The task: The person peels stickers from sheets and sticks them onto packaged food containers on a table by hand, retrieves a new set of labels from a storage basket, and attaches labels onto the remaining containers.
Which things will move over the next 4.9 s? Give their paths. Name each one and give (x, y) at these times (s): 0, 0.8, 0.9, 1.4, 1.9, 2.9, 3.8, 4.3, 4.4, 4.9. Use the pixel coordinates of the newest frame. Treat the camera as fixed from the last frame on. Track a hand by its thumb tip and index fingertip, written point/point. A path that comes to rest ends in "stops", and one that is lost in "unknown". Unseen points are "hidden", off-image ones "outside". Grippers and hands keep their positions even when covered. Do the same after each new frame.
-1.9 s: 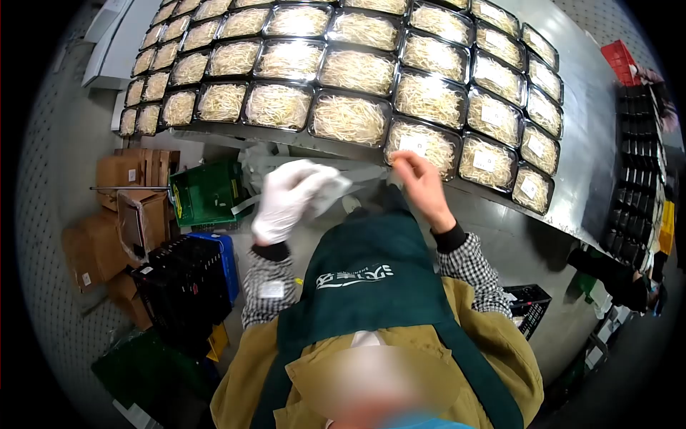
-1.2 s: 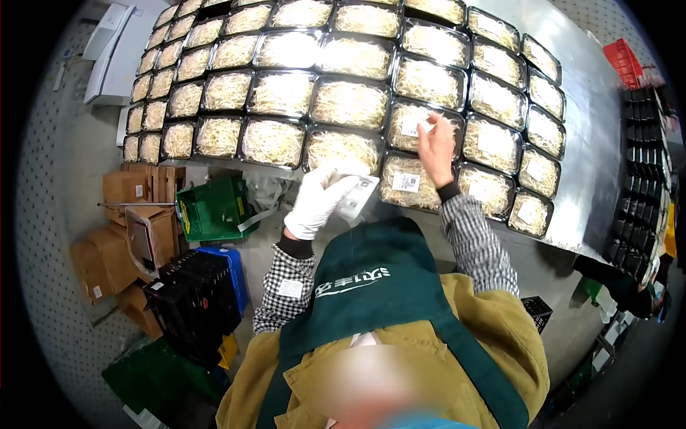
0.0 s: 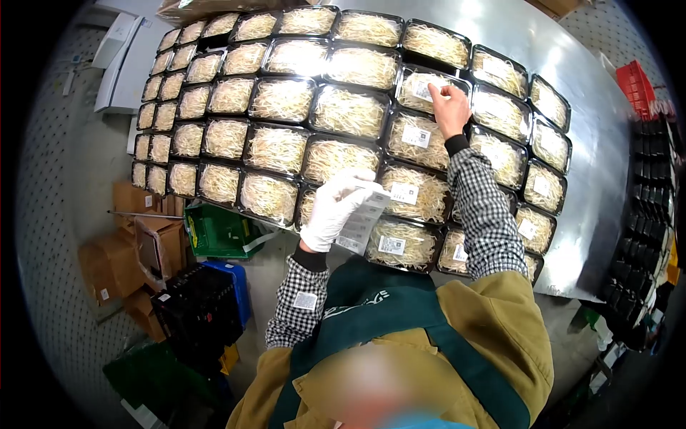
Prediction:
long strip of white labels: (362, 217) (342, 201) (323, 200) (304, 233) (191, 323) (188, 348) (147, 292) (196, 240) (207, 232) (254, 221)
white barcode sticker: hidden (428, 36) (429, 36) (362, 62) hidden hidden hidden hidden hidden hidden
white barcode sticker: hidden hidden hidden hidden hidden hidden (367, 173) (332, 159) (327, 161) (328, 163)
left hand: (368, 192)/(373, 185) (338, 194)/(345, 178) (320, 189)/(320, 172) (298, 225)/(302, 223) (185, 320)/(183, 306) (180, 347)/(184, 346) (126, 292)/(124, 284) (191, 237)/(191, 218) (202, 220)/(202, 202) (255, 201)/(260, 196)
right hand: (429, 88)/(441, 95) (425, 34)/(442, 38) (427, 39)/(442, 33) (319, 207)/(321, 209) (311, 216)/(321, 204) (177, 323)/(178, 312) (363, 170)/(370, 175) (320, 163)/(333, 151) (324, 161)/(336, 147) (330, 110)/(344, 116)

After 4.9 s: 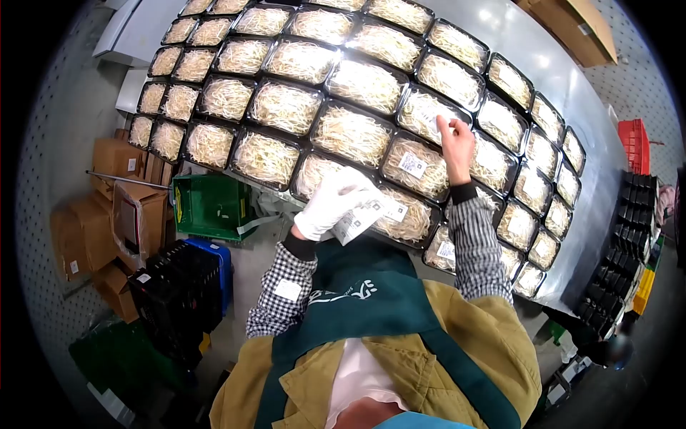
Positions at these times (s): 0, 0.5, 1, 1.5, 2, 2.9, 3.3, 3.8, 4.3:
long strip of white labels: (360, 217) (380, 169) (349, 151) (366, 166) (337, 150) (240, 229) (231, 200) (266, 166) (282, 143)
white barcode sticker: hidden (392, 151) (445, 73) (444, 72) (444, 72) hidden hidden hidden hidden
white barcode sticker: hidden hidden hidden (458, 37) (429, 20) hidden hidden hidden hidden
white barcode sticker: hidden hidden hidden hidden hidden (251, 219) (340, 129) stops
left hand: (366, 195)/(372, 190) (378, 143)/(382, 139) (348, 120)/(351, 108) (373, 145)/(378, 140) (330, 132)/(331, 133) (238, 217)/(240, 213) (229, 188)/(235, 180) (271, 141)/(278, 139) (280, 126)/(286, 126)
right hand: (441, 118)/(445, 127) (396, 154)/(393, 153) (456, 78)/(466, 72) (464, 37)/(468, 47) (358, 111)/(356, 116) (246, 234)/(249, 231) (341, 127)/(360, 120) (327, 102)/(327, 112) (297, 118)/(299, 115)

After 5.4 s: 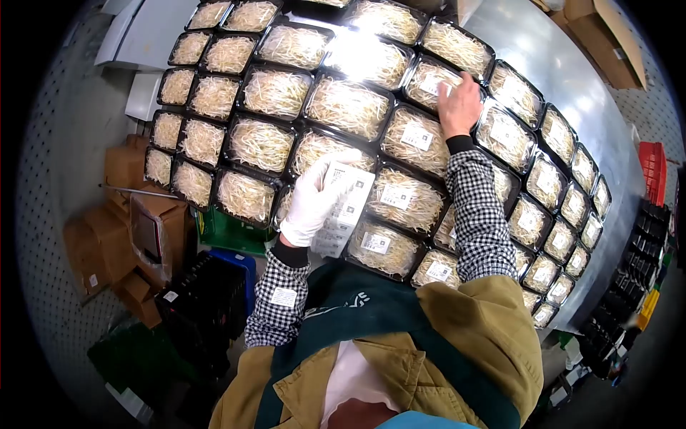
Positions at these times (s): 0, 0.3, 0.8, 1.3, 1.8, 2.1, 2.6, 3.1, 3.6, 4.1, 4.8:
long strip of white labels: (343, 206) (364, 182) (321, 207) (259, 279) (192, 310) (208, 303) (161, 288) (227, 233) (231, 220) (267, 192) (273, 171)
white barcode sticker: hidden (376, 157) (452, 39) hidden hidden hidden hidden hidden hidden hidden hidden
white barcode sticker: hidden hidden hidden (333, 194) (297, 213) (299, 214) stops
white barcode sticker: hidden hidden hidden hidden hidden hidden (358, 169) (316, 161) stops
left hand: (353, 177)/(356, 161) (369, 161)/(364, 159) (326, 187)/(331, 173) (259, 265)/(262, 261) (189, 309)/(195, 300) (199, 299)/(205, 297) (154, 283)/(152, 272) (222, 224)/(229, 219) (231, 199)/(237, 188) (271, 170)/(275, 166) (279, 150)/(284, 148)
right hand: (444, 83)/(461, 76) (381, 168)/(377, 166) (459, 40)/(475, 32) (318, 208)/(318, 209) (274, 245)/(278, 231) (202, 300)/(208, 301) (360, 158)/(368, 164) (318, 163)/(328, 152) (332, 99)/(345, 93) (347, 59)/(356, 68) (348, 34)/(347, 41)

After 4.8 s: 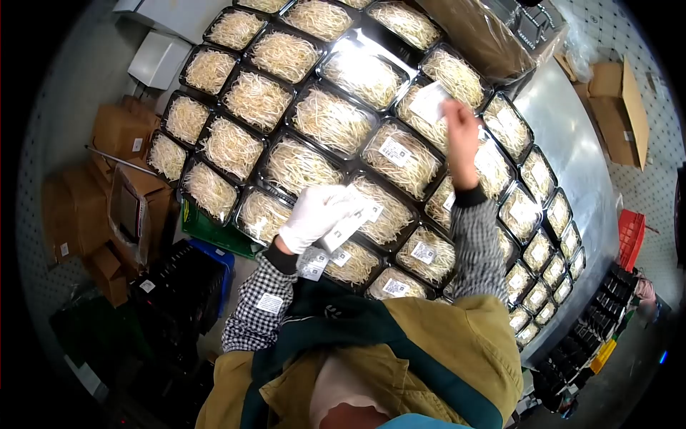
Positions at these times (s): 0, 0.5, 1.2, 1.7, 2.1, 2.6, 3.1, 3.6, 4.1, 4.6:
long strip of white labels: (343, 227) (311, 228) (153, 297) (194, 288) (209, 235) (209, 213) (250, 190) (265, 151) (226, 149) (211, 209)
white barcode sticker: (430, 102) (441, 71) hidden hidden hidden hidden hidden hidden hidden hidden
white barcode sticker: hidden hidden hidden (279, 184) (290, 166) (290, 166) (290, 166) (290, 166) (290, 166) hidden
white barcode sticker: hidden hidden hidden hidden hidden hidden (344, 82) (349, 67) stops
white barcode sticker: hidden hidden hidden hidden hidden hidden hidden (246, 105) (389, 11) (281, 14)
left hand: (356, 210)/(357, 206) (314, 204)/(316, 198) (140, 287)/(138, 279) (196, 272)/(199, 266) (206, 225)/(210, 222) (213, 191)/(220, 185) (259, 165)/(263, 162) (271, 123)/(275, 124) (231, 132)/(238, 115) (211, 193)/(211, 192)
right hand: (446, 105)/(438, 108) (390, 123)/(394, 120) (257, 214)/(264, 206) (278, 190)/(288, 191) (263, 193)/(268, 191) (311, 112)/(329, 101) (349, 74)/(353, 83) (276, 136)/(276, 126) (396, 12)/(414, 13) (234, 160)/(236, 164)

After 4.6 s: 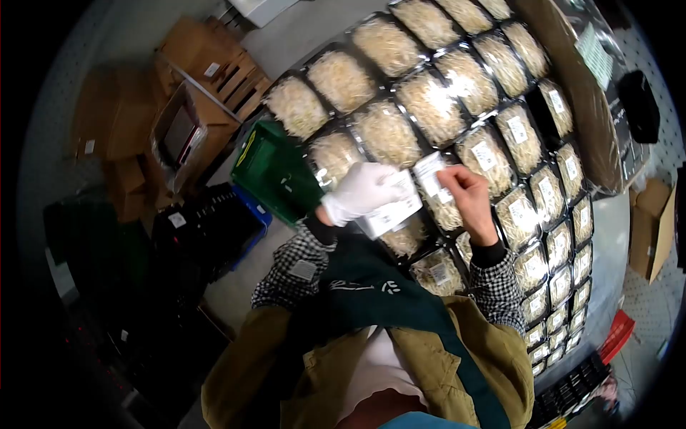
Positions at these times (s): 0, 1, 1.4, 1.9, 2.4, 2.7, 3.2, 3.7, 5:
long strip of white labels: (392, 208) (272, 199) (314, 161) (324, 151) (369, 142) (378, 126) (410, 103) (450, 96) (402, 51)
white barcode sticker: (430, 173) (303, 163) hidden hidden hidden hidden hidden hidden hidden
white barcode sticker: hidden hidden hidden hidden hidden hidden hidden (481, 59) (525, 39)
left hand: (403, 193)/(397, 190) (280, 188)/(288, 177) (317, 149)/(314, 152) (339, 124)/(348, 117) (392, 113)/(396, 114) (402, 94)/(406, 94) (436, 82)/(439, 79) (455, 75)/(455, 76) (407, 36)/(408, 33)
right hand: (441, 175)/(437, 178) (374, 131)/(381, 139) (349, 144)/(357, 145) (430, 92)/(449, 89) (473, 64)/(476, 75) (478, 78)/(486, 79) (501, 47)/(510, 55) (482, 66)/(476, 68) outside

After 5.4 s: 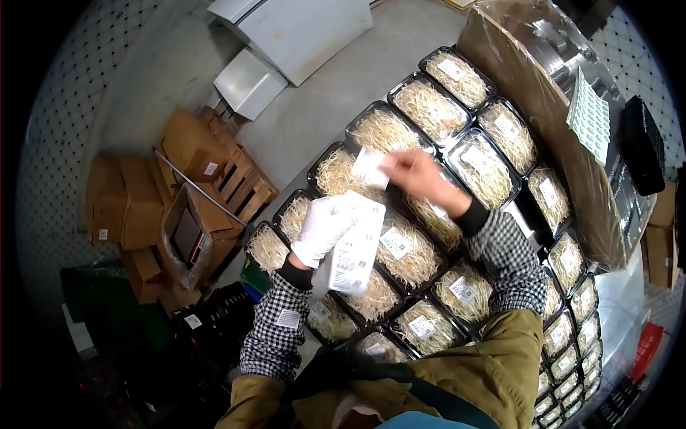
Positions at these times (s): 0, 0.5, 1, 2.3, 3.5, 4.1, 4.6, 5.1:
long strip of white labels: (357, 245) (321, 247) (325, 266) (273, 293) (207, 315) (317, 249) (317, 249) hidden
white barcode sticker: (370, 167) (419, 99) (419, 99) (419, 99) hidden hidden hidden hidden
white barcode sticker: hidden hidden (375, 127) (305, 188) hidden hidden hidden hidden
white barcode sticker: hidden hidden hidden (266, 285) (285, 233) hidden hidden hidden
left hand: (362, 211)/(364, 206) (330, 222)/(336, 214) (332, 244)/(336, 237) (273, 281)/(279, 279) (183, 305)/(183, 300) (304, 332)/(302, 315) (357, 408)/(362, 405) outside
right hand: (383, 170)/(380, 170) (436, 100)/(449, 102) (378, 123)/(389, 129) (281, 291)/(284, 283) (260, 249)/(278, 249) (368, 405)/(371, 402) outside outside

